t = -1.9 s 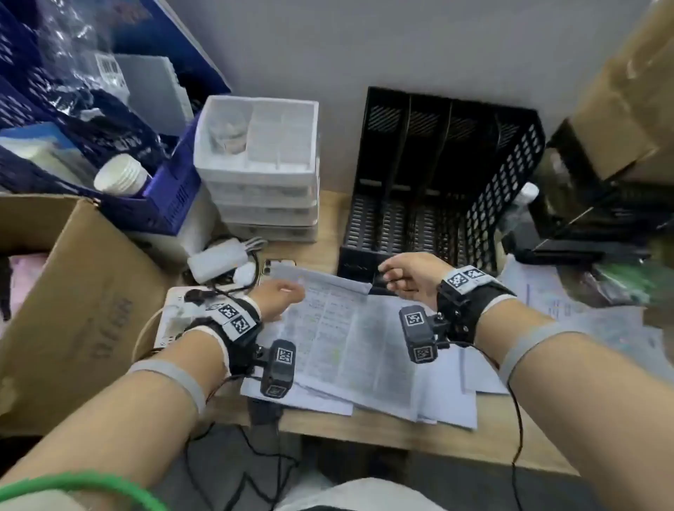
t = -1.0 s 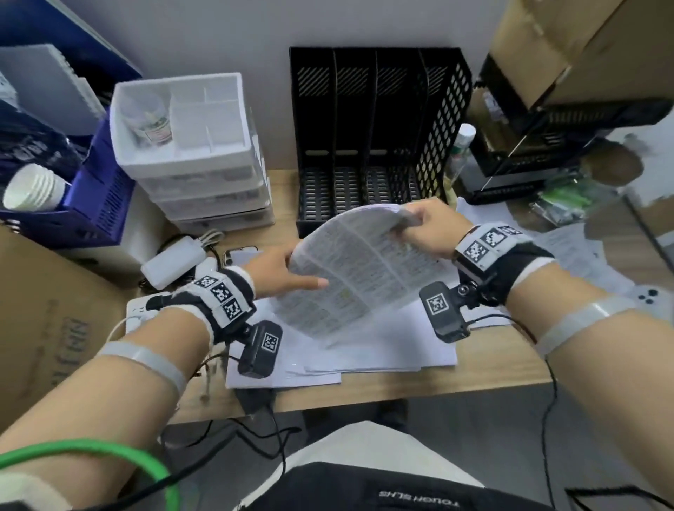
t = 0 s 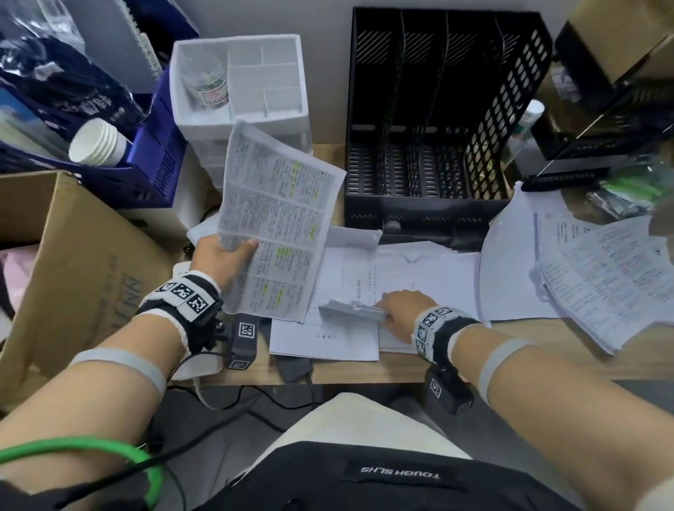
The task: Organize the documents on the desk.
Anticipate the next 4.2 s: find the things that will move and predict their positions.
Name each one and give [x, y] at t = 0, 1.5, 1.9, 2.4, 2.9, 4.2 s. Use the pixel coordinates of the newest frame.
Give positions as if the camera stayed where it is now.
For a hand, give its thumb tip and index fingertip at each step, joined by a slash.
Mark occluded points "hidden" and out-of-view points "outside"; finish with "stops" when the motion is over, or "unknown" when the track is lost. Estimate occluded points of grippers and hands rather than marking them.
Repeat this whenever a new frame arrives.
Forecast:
stack of densely printed, highlighted papers: [276, 223] [286, 218] [272, 213] [296, 180] [303, 176] [378, 282]
stack of white contract papers: [405, 290] [399, 305] [399, 305] [399, 305] [410, 303] [458, 312]
left hand: [257, 239]/[256, 237] [272, 236]/[268, 234] [263, 232]/[258, 226] [301, 213]/[296, 204] [312, 214]/[304, 201] [361, 289]/[355, 289]
right hand: [389, 315]/[380, 316] [492, 197]/[479, 208] [450, 314]/[464, 297] [460, 331]/[462, 311] [451, 304]/[462, 318] [673, 290]/[662, 294]

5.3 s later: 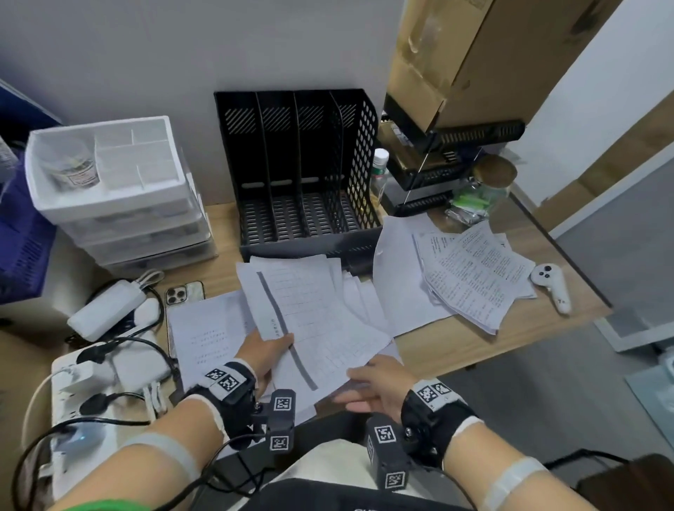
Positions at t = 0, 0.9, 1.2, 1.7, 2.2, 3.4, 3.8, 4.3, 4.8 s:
stack of densely printed, highlighted papers: [307, 321] [289, 319] [293, 334] [299, 326] [307, 293] [412, 281] [407, 281] [389, 281] [393, 251]
densely printed loose sheets: [479, 274] [479, 274] [479, 274] [479, 274] [479, 274] [479, 274] [479, 274] [495, 258] [383, 257]
left hand: [295, 334]/[288, 330] [299, 339]/[285, 333] [276, 344]/[262, 344] [275, 310]/[269, 324] [283, 290]/[282, 296] [393, 291]/[393, 286] [391, 283]/[383, 282] [372, 285]/[370, 284] [367, 262]/[375, 261]
right hand: [347, 375]/[345, 368] [309, 370]/[284, 355] [362, 330]/[373, 316] [388, 298]/[378, 297] [466, 242]/[465, 232] [444, 303]/[436, 289] [478, 325]/[486, 294] [494, 281]/[484, 273] [446, 312]/[403, 279]

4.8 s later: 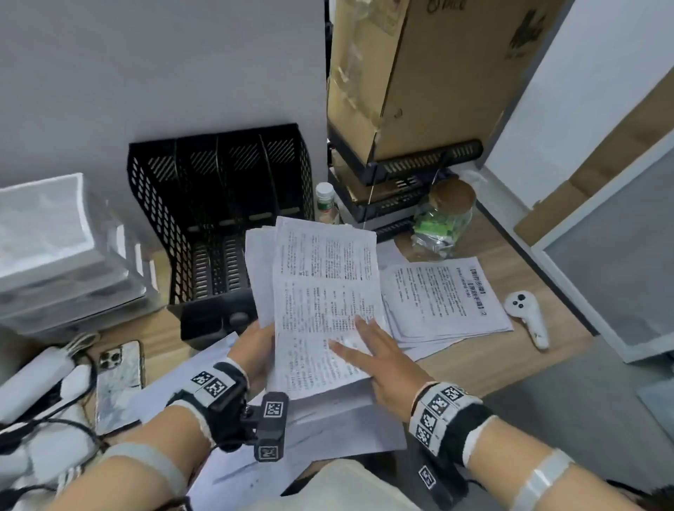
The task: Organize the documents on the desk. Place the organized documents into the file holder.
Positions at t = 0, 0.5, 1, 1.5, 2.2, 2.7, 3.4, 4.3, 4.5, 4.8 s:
stack of densely printed, highlighted papers: [324, 306] [258, 318] [217, 316] [212, 353] [173, 273] [196, 204] [202, 217] [188, 210] [201, 210] [171, 190]
densely printed loose sheets: [324, 306] [269, 312] hidden hidden hidden hidden hidden hidden hidden hidden
left hand: [295, 320]/[307, 317] [238, 343]/[243, 328] [176, 329]/[174, 318] [187, 357]/[184, 346] [148, 290]/[158, 310] [109, 263]/[127, 249] [175, 285]/[190, 279] [183, 288]/[182, 251] [188, 286]/[177, 251] [181, 270]/[170, 250]
right hand: [388, 373]/[332, 341] [333, 387]/[286, 352] [246, 313]/[241, 294] [245, 363]/[239, 348] [131, 411]/[190, 297] [185, 277]/[192, 252] [172, 168]/[172, 158] [198, 176]/[181, 132] [214, 176]/[195, 123] [193, 162]/[176, 110]

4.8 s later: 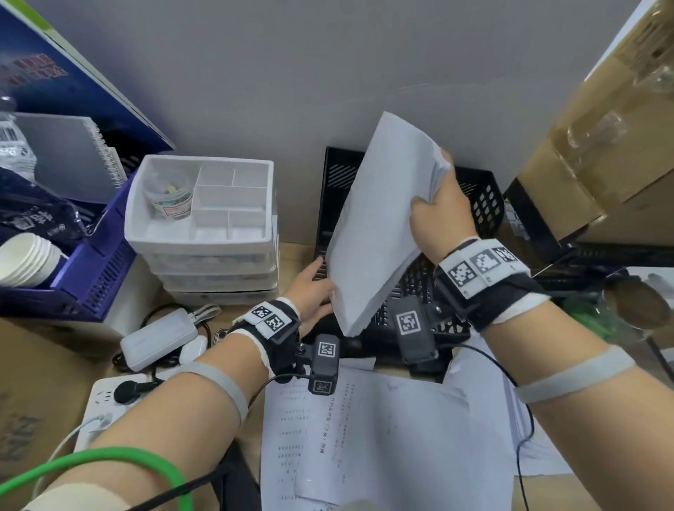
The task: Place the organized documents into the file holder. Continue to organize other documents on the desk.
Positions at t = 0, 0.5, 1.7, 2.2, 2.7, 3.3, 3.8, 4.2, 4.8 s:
stack of densely printed, highlighted papers: [381, 219] [331, 210] [344, 249] stops
stack of white contract papers: [390, 443] [390, 443] [394, 453] [433, 372] [348, 413] [364, 479] [323, 455] [341, 489] outside
left hand: [338, 290]/[324, 261] [344, 268]/[335, 261] [326, 431]/[315, 418] [372, 411]/[368, 404] [327, 434]/[308, 414] [329, 497]/[319, 480] [285, 469]/[279, 469] [317, 477]/[301, 465] [325, 494]/[328, 480]
right hand: [425, 203]/[429, 145] [324, 244]/[326, 209] [453, 488]/[455, 474] [486, 438]/[482, 421] outside/[534, 502] outside [545, 505]/outside outside outside

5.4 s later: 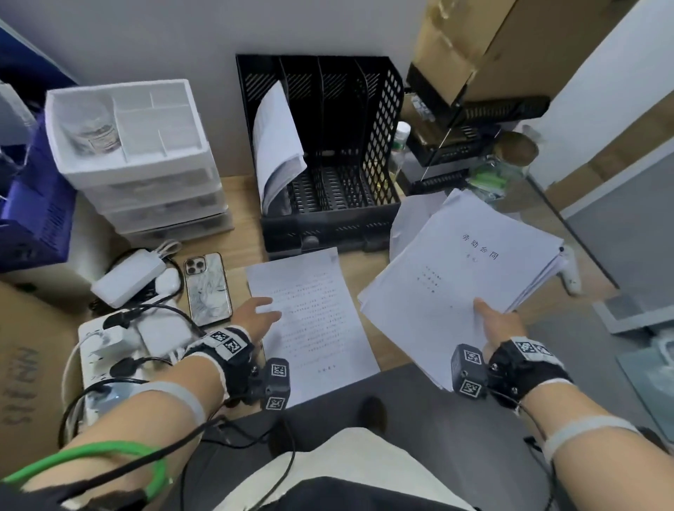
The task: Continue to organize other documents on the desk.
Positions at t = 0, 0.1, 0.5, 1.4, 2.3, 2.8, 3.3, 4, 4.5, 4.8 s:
stack of white contract papers: [461, 282] [453, 290] [368, 323] [353, 291] [321, 290] [319, 277] [317, 268] [326, 276] [320, 272] [317, 267]
bunch of white form sheets: [413, 219] [413, 219] [413, 219] [413, 219] [429, 221] [447, 241] [435, 298] [454, 263] [430, 269] [439, 266]
left hand: [278, 312]/[271, 301] [283, 306]/[274, 298] [350, 304]/[350, 300] [330, 274]/[321, 279] [299, 276]/[288, 278] [298, 261]/[283, 268] [304, 247]/[286, 256] [309, 257]/[294, 262] [309, 256]/[296, 258] [303, 247]/[295, 248]
right hand: [479, 299]/[495, 311] [470, 305]/[485, 316] [402, 314]/[413, 316] [460, 272]/[467, 257] [422, 241]/[417, 243] [517, 258]/[511, 264] [452, 345]/[462, 351] [463, 312]/[457, 305] [466, 303]/[470, 305] [475, 279]/[484, 286]

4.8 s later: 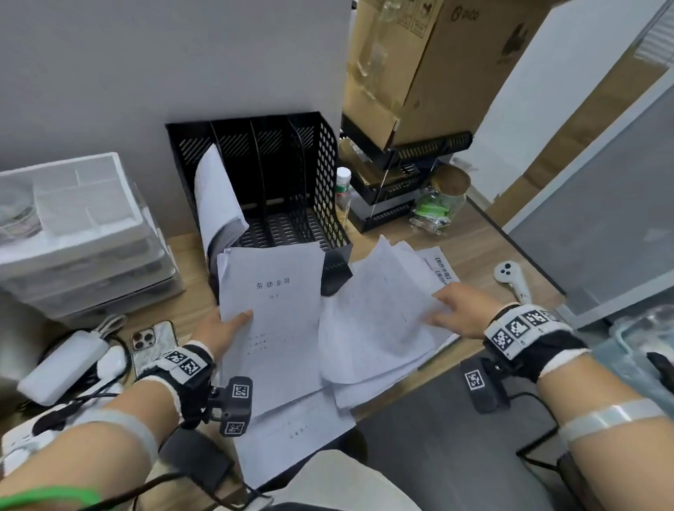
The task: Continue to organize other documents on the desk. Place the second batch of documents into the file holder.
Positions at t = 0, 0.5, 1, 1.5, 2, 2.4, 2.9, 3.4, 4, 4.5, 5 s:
stack of white contract papers: [272, 325] [273, 305] [295, 274] [323, 231] [365, 255] [361, 277] [352, 245] [355, 268] [337, 265] [344, 201] [280, 190]
bunch of white form sheets: [384, 316] [388, 310] [386, 296] [397, 290] [367, 259] [357, 278] hidden hidden hidden hidden hidden
left hand: [254, 307]/[247, 308] [241, 291]/[241, 291] [269, 261]/[276, 272] [298, 235]/[305, 249] [331, 231]/[326, 243] [308, 236]/[327, 244] [330, 245]/[319, 240] [337, 258]/[332, 263] [315, 261]/[314, 273] [339, 210]/[329, 211] [258, 227]/[248, 209]
right hand: [425, 318]/[433, 325] [435, 277]/[440, 278] [421, 261]/[442, 256] [449, 248]/[467, 247] [420, 226]/[421, 229] [390, 213]/[385, 211] [384, 242]/[379, 226] [378, 271]/[381, 258] [367, 268]/[383, 259] [343, 255]/[326, 206] [294, 216]/[278, 191]

